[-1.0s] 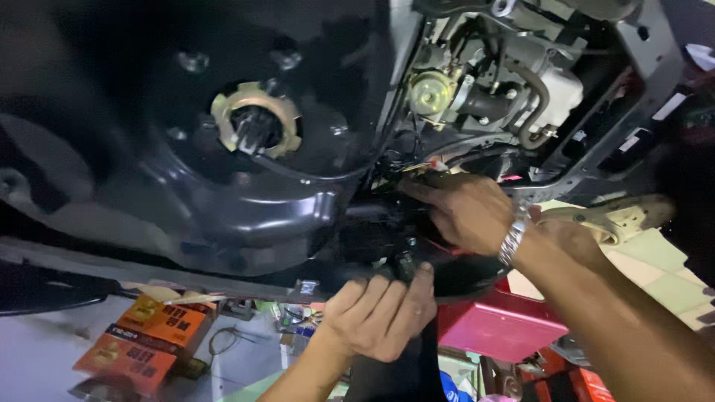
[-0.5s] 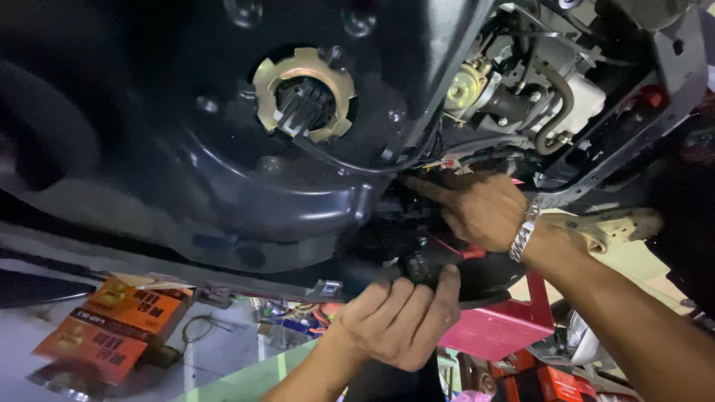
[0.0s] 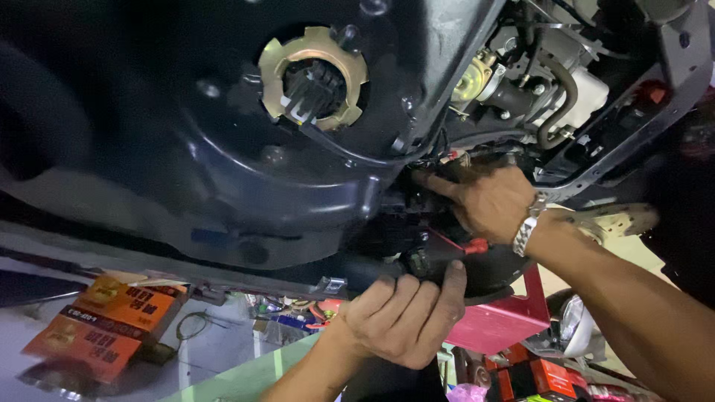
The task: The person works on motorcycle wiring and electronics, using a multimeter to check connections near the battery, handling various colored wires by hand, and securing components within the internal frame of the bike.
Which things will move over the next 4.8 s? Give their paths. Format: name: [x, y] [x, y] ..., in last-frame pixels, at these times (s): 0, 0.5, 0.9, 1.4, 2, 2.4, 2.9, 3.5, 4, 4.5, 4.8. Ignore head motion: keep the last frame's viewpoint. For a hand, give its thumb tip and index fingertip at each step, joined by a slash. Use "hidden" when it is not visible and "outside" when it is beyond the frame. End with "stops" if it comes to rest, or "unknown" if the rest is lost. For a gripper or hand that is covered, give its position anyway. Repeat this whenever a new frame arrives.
left hand: [445, 289]/[450, 259] [443, 291]/[450, 259] [440, 292]/[445, 258] [431, 288]/[444, 257] [427, 281]/[443, 249] [426, 270]/[438, 243] [408, 277]/[414, 259] [402, 273]/[402, 261] [407, 264]/[409, 255] [410, 265]/[410, 259] [414, 266]/[415, 260]
right hand: [453, 204]/[415, 172] [455, 208]/[419, 175] [462, 207]/[405, 174] [469, 187]/[416, 172] [467, 198]/[421, 167] [462, 200]/[415, 167] [472, 197]/[471, 174] [478, 235]/[469, 243] [478, 233]/[467, 238] [476, 232]/[465, 234] [471, 234]/[461, 236]

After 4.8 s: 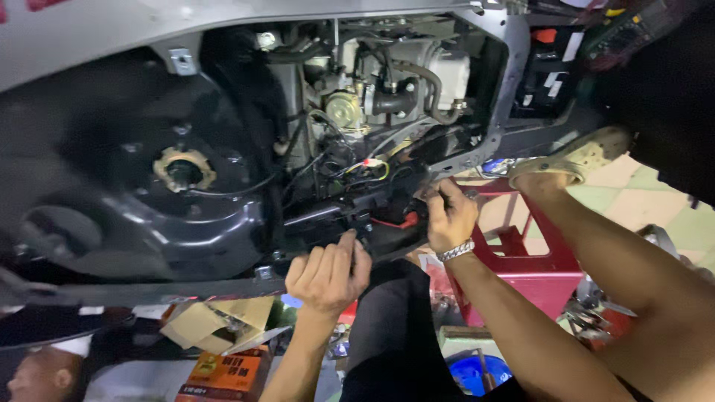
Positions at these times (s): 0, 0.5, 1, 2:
left hand: [351, 236]/[348, 231] [351, 245]/[349, 244] [350, 258]/[346, 256] [359, 238]/[354, 225]
right hand: [432, 190]/[431, 194] [431, 195]/[428, 197] [421, 206]/[420, 206] [426, 213]/[424, 214]

